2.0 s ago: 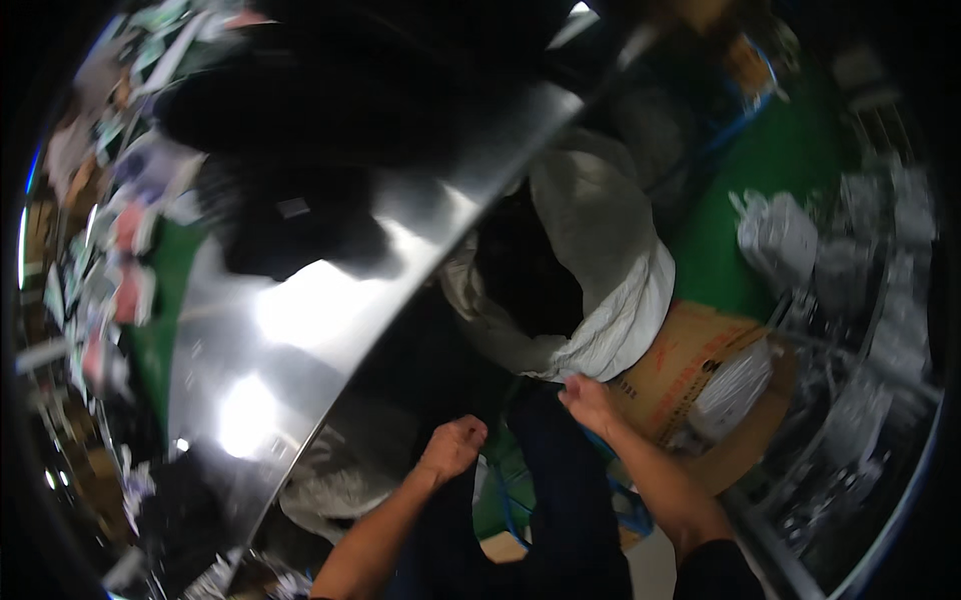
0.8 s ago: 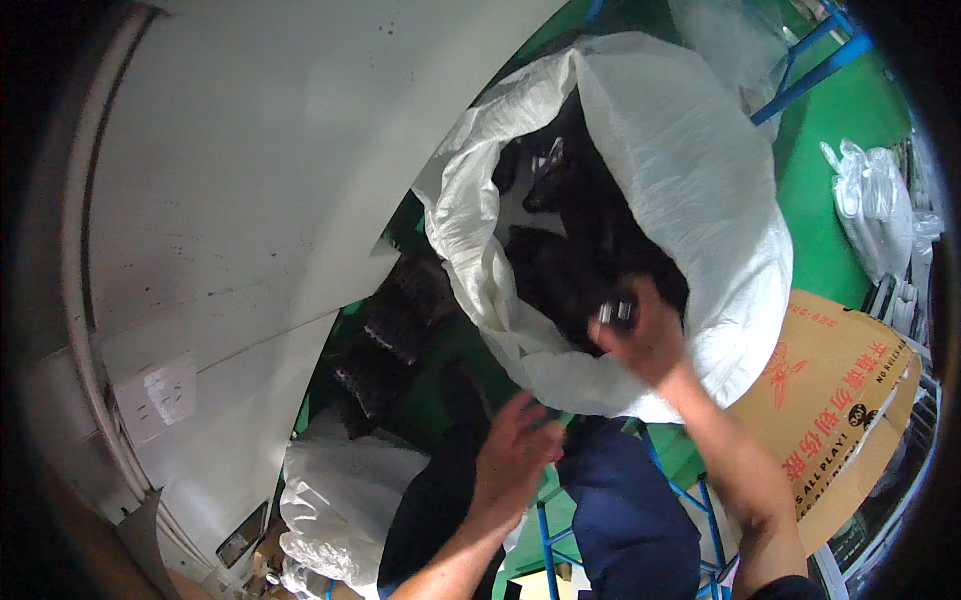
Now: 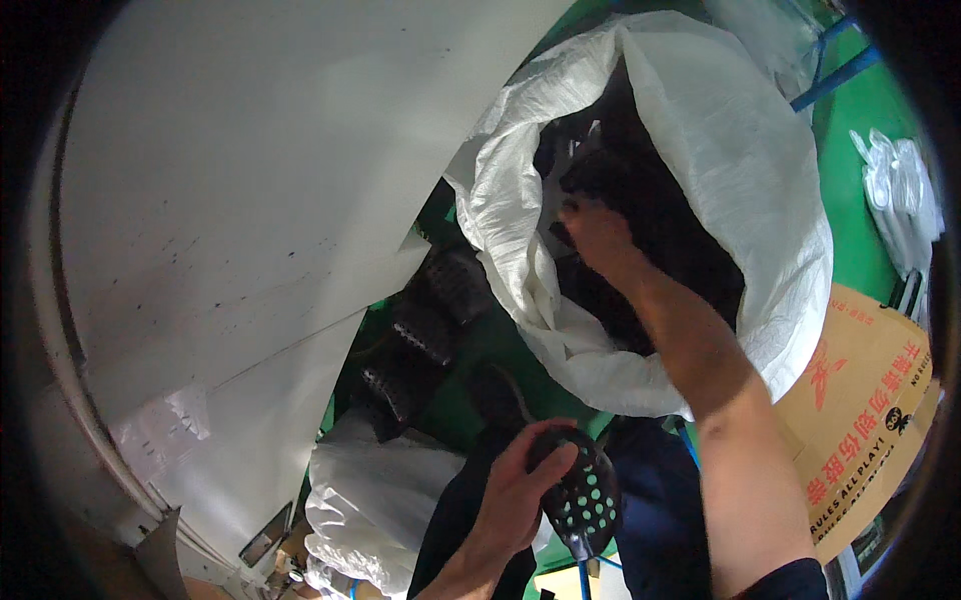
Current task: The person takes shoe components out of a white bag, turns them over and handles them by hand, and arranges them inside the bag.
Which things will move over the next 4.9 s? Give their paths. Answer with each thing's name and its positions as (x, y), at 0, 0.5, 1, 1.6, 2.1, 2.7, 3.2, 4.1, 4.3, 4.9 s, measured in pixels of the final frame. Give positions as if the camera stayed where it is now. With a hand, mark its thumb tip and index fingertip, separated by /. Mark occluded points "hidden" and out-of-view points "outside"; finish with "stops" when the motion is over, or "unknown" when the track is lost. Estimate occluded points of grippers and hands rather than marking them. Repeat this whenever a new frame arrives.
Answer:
black perforated shoe insert: (578, 492) (570, 486) (489, 482) (464, 453) (421, 411) (457, 282) stops
black perforated shoe insert: (583, 210) (603, 410) (495, 424) (441, 293) (447, 299) hidden hidden hidden hidden hidden
black perforated shoe insert: hidden hidden hidden hidden hidden (605, 174) (600, 180) (571, 475) (544, 506) (490, 526)
black perforated shoe insert: hidden hidden hidden hidden hidden hidden hidden (622, 420) (653, 419) (572, 466)
left hand: (569, 452)/(568, 426) (576, 432)/(540, 368) (465, 412)/(476, 387) (394, 406)/(423, 405) (352, 404)/(378, 385) (463, 411)/(439, 382) (527, 428)/(513, 406) (557, 426)/(541, 380) (557, 467)/(561, 396) (513, 470)/(527, 439)
right hand: (578, 237)/(572, 221) (647, 395)/(645, 364) (525, 446)/(520, 380) (442, 314)/(467, 276) (458, 461)/(469, 412) (475, 311)/(478, 282) (619, 185)/(627, 153) (618, 409)/(620, 383) (646, 372)/(642, 370) (634, 472)/(606, 432)

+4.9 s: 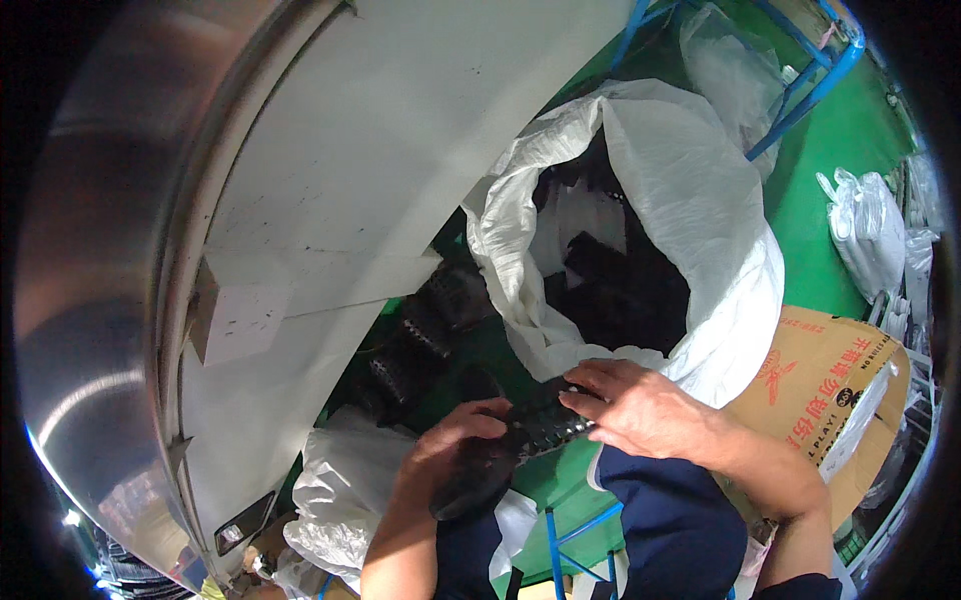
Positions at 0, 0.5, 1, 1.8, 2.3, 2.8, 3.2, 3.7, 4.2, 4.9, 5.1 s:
black perforated shoe insert: (473, 477) (414, 396) (428, 373) (451, 300) (468, 287) hidden hidden hidden hidden hidden hidden
black perforated shoe insert: (544, 420) (449, 302) (462, 299) hidden hidden hidden hidden hidden hidden hidden hidden
black perforated shoe insert: (596, 259) (596, 259) (596, 259) (596, 259) (590, 254) (534, 404) (408, 362) (402, 341) (376, 387) (373, 370) (365, 379)
left hand: (496, 426)/(508, 411) (375, 375)/(383, 376) (361, 371)/(378, 352) (451, 325)/(421, 319) (447, 350)/(439, 336) (505, 373)/(524, 373) (418, 357)/(419, 355) (388, 336)/(395, 338) (371, 393)/(371, 384) (381, 375)/(361, 354) (370, 382)/(352, 370)
right hand: (596, 436)/(572, 397) (448, 334)/(465, 305) (448, 370)/(449, 360) (608, 285)/(612, 280) (608, 252)/(609, 258) (555, 367)/(537, 355) (551, 425)/(535, 402) (544, 425)/(539, 409) (547, 426)/(546, 419) stops

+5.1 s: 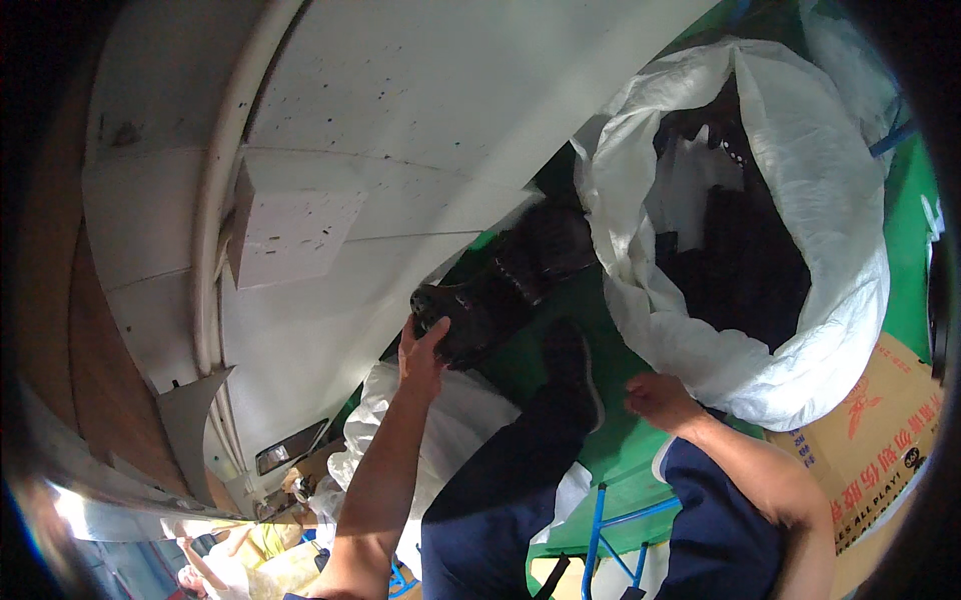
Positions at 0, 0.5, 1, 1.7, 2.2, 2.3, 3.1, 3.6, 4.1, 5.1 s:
black perforated shoe insert: (443, 318) (419, 363) (445, 341) (457, 337) (457, 337) (457, 337) hidden hidden hidden hidden
black perforated shoe insert: hidden hidden hidden (726, 214) (726, 214) (732, 212) (663, 374) (589, 357) (522, 247) (558, 234)
left hand: (447, 322)/(430, 306) (414, 359)/(407, 347) (437, 336)/(425, 330) (453, 373)/(448, 359) (658, 488)/(664, 458) (664, 493)/(674, 465) (612, 344)/(632, 326) (561, 348)/(549, 304) (510, 341)/(498, 321) (645, 399)/(671, 370)
right hand: (627, 403)/(628, 391) (631, 403)/(633, 397) (634, 407)/(637, 400) (653, 347)/(654, 337) (694, 271)/(692, 250) (724, 212)/(719, 181) (702, 384)/(699, 348) (609, 404)/(619, 363) (527, 294)/(558, 258) (667, 406)/(663, 394)

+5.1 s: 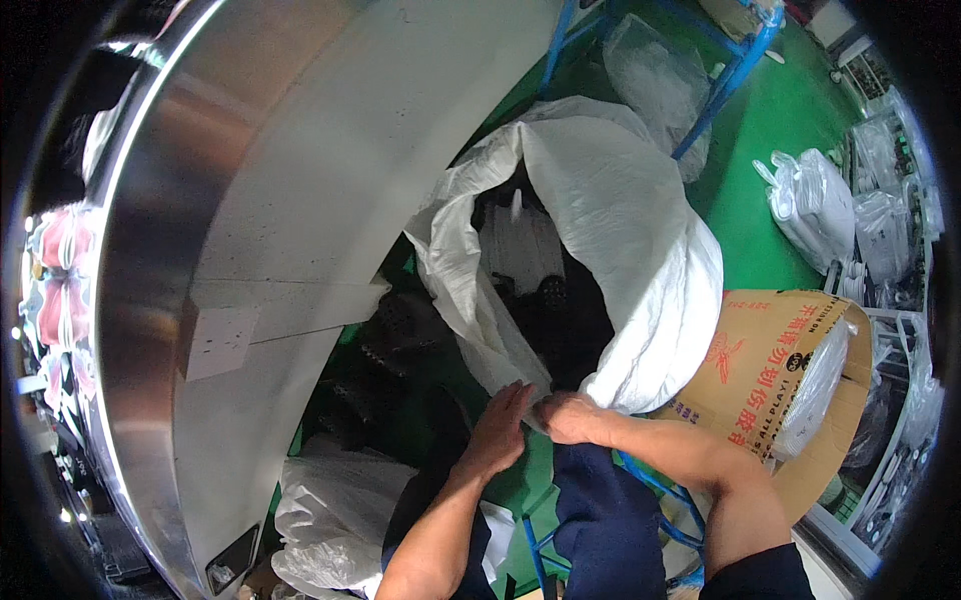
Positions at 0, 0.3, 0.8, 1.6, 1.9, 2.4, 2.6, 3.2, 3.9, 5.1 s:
black perforated shoe insert: (553, 294) (557, 291) (569, 284) (489, 395) (473, 393) (354, 491) outside outside (365, 590) hidden
black perforated shoe insert: hidden hidden hidden (557, 349) (565, 329) (518, 420) (438, 527) outside (471, 595) (472, 583)
left hand: (514, 425)/(528, 396) (508, 454)/(499, 448) (513, 460)/(511, 454) (486, 387)/(478, 374) (466, 376)/(471, 367) (399, 470)/(399, 435) (369, 553)/(370, 511) outside/(371, 571) (359, 544)/(355, 508) (358, 413)/(364, 404)
right hand: (540, 427)/(535, 420) (529, 336)/(543, 294) (562, 277)/(572, 271) (552, 347)/(570, 326) (560, 317)/(562, 307) (579, 446)/(561, 410) (494, 559)/(501, 526) outside (433, 561)/(433, 556) (451, 562)/(461, 560)

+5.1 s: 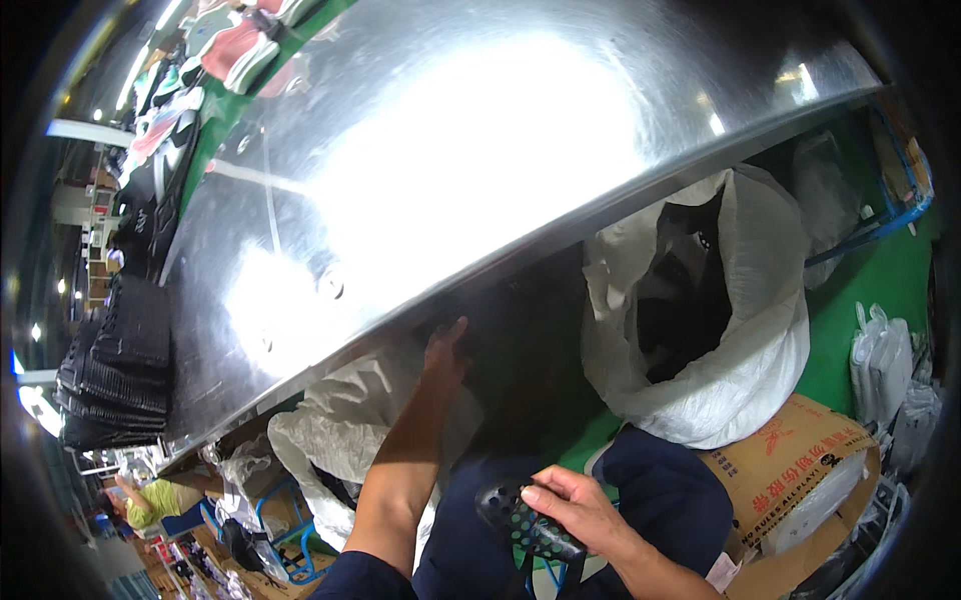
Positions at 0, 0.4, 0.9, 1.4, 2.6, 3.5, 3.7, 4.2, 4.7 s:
black perforated shoe insert: (529, 522) (527, 527) (570, 448) (545, 406) hidden hidden hidden hidden hidden
black perforated shoe insert: hidden hidden hidden hidden hidden (664, 393) (660, 378) (652, 362) (534, 391)
left hand: (459, 321)/(461, 316) (479, 319)/(468, 314) (494, 350)/(498, 350) (553, 428)/(528, 394) (617, 434)/(612, 413) (647, 428)/(662, 370) (655, 409)/(643, 372) (638, 365)/(630, 337) (523, 373)/(526, 358)
right hand: (525, 493)/(525, 496) (524, 496)/(526, 498) (606, 427)/(587, 429) (585, 433)/(606, 405) (683, 357)/(693, 344) (685, 375)/(691, 382) (728, 355)/(703, 353) (688, 387)/(668, 351) (526, 419)/(550, 369)

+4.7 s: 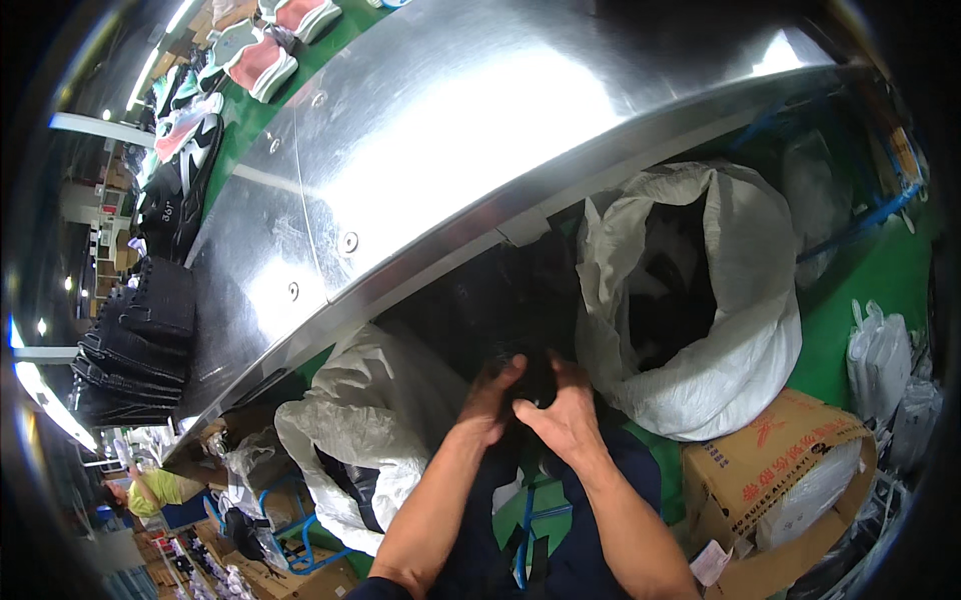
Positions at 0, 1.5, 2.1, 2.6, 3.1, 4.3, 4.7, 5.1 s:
black perforated shoe insert: (529, 378) (550, 399) (607, 302) (616, 293) (616, 293) hidden hidden hidden
black perforated shoe insert: hidden hidden (664, 368) (581, 327) (565, 370) (541, 462) (481, 530) (504, 542)
black perforated shoe insert: hidden hidden hidden hidden hidden (604, 397) (569, 501) (564, 509)
black perforated shoe insert: hidden hidden hidden (660, 310) (657, 303) (690, 391) (650, 568) (589, 545)
left hand: (517, 359)/(522, 348) (557, 377)/(546, 374) (618, 290)/(584, 282) (568, 302)/(577, 306) (562, 347)/(551, 348) (585, 406)/(597, 400) (535, 501)/(561, 487) (553, 504)/(586, 490)
right hand: (519, 400)/(542, 356) (624, 318)/(629, 305) (658, 378)/(665, 370) (596, 369)/(600, 357) (644, 340)/(649, 334) (713, 400)/(673, 377) (684, 551)/(658, 525) (601, 498)/(597, 473)

